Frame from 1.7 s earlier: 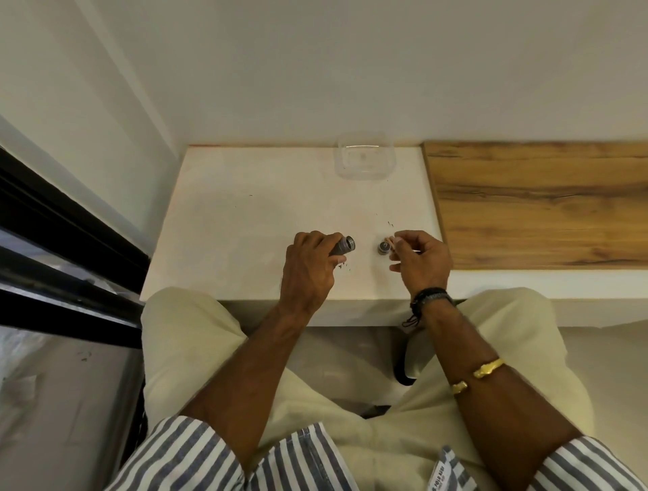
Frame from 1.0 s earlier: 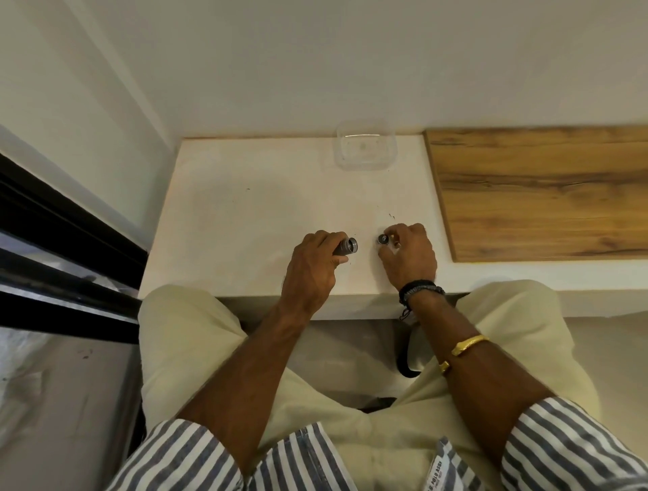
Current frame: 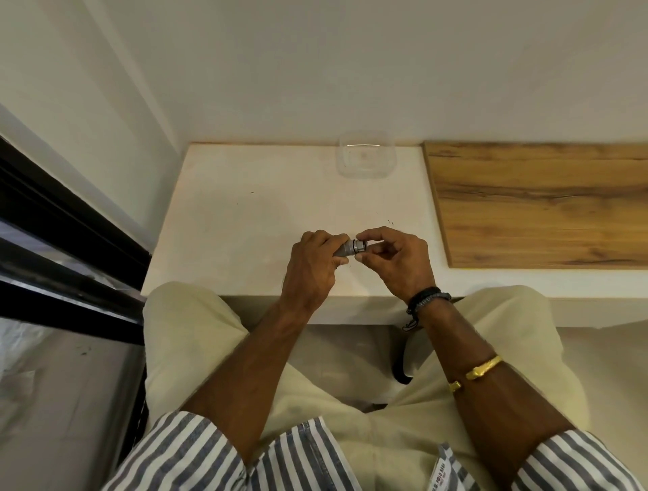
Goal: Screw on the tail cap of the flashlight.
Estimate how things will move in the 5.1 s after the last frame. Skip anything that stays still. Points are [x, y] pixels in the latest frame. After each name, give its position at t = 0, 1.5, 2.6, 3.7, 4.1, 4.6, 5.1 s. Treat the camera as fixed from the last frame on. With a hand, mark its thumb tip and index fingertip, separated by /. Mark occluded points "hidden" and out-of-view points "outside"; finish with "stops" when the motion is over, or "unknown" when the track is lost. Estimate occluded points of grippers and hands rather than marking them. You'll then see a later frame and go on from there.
silver flashlight: [341, 250] [341, 252] [345, 255] [340, 252] [346, 253] [345, 254] [354, 260]
left hand: [341, 257]/[344, 241] [339, 260]/[342, 242] [344, 263]/[346, 244] [341, 258]/[342, 240] [346, 261]/[348, 243] [345, 260]/[348, 243] [352, 266]/[358, 256]
right hand: [359, 255]/[359, 238] [354, 254]/[355, 240] [362, 235]/[371, 267] [355, 252]/[354, 243] [365, 233]/[366, 261] [358, 243]/[362, 250] [368, 239]/[370, 235]

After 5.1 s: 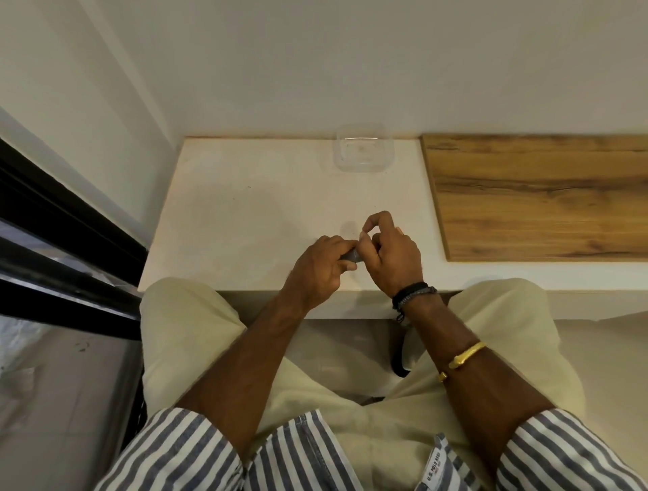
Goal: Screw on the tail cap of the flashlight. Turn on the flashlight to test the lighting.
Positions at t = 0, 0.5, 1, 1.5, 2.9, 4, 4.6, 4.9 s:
silver flashlight: [351, 254] [344, 242] [386, 244] [387, 242] [388, 214] [392, 219] [393, 236] [392, 239]
flashlight tail cap: [362, 237] [363, 234] [413, 232] [415, 232] [399, 213] [417, 214] [421, 225] [422, 230]
left hand: [350, 260]/[356, 250] [347, 251]/[339, 233] [275, 213]/[317, 221] [272, 212]/[320, 218] [255, 213]/[297, 214] [251, 217]/[289, 217] [276, 215]/[324, 224] [276, 217]/[323, 223]
right hand: [365, 233]/[368, 229] [351, 238]/[350, 237] [410, 227]/[396, 229] [413, 228]/[399, 228] [373, 218]/[385, 203] [390, 209]/[395, 203] [422, 216]/[402, 220] [418, 226]/[403, 227]

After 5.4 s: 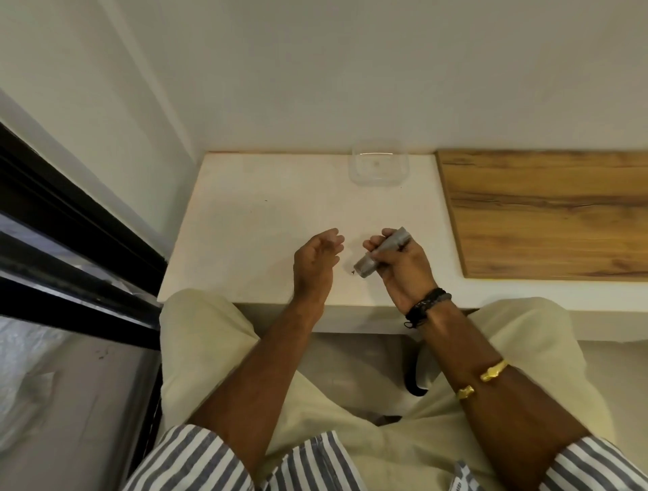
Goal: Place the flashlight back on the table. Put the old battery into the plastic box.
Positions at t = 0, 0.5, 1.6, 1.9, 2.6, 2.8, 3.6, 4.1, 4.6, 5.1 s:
silver flashlight: [383, 252] [345, 214] [321, 141] stops
flashlight tail cap: [403, 235] [347, 202] [322, 127] stops
pair of copper-colored batteries: hidden [404, 249] hidden hidden hidden hidden [411, 251] [408, 254] [399, 227] [384, 150]
copper-colored battery: hidden [414, 247] hidden hidden hidden hidden [419, 251] [416, 253] [409, 230] [391, 149]
left hand: [336, 237]/[336, 233] [330, 206]/[329, 196] [301, 153]/[316, 132] [301, 152]/[315, 132] [326, 163]/[325, 153] [342, 182]/[341, 172] [406, 255]/[414, 244] [398, 255]/[400, 249] [392, 231]/[388, 230] [380, 156]/[378, 155]
right hand: [373, 256]/[380, 235] [340, 226]/[349, 204] [320, 142]/[321, 133] [321, 144]/[323, 132] [346, 156]/[351, 145] [375, 177]/[379, 167] [414, 251]/[418, 248] [417, 255]/[417, 252] [410, 233]/[411, 231] [397, 149]/[392, 148]

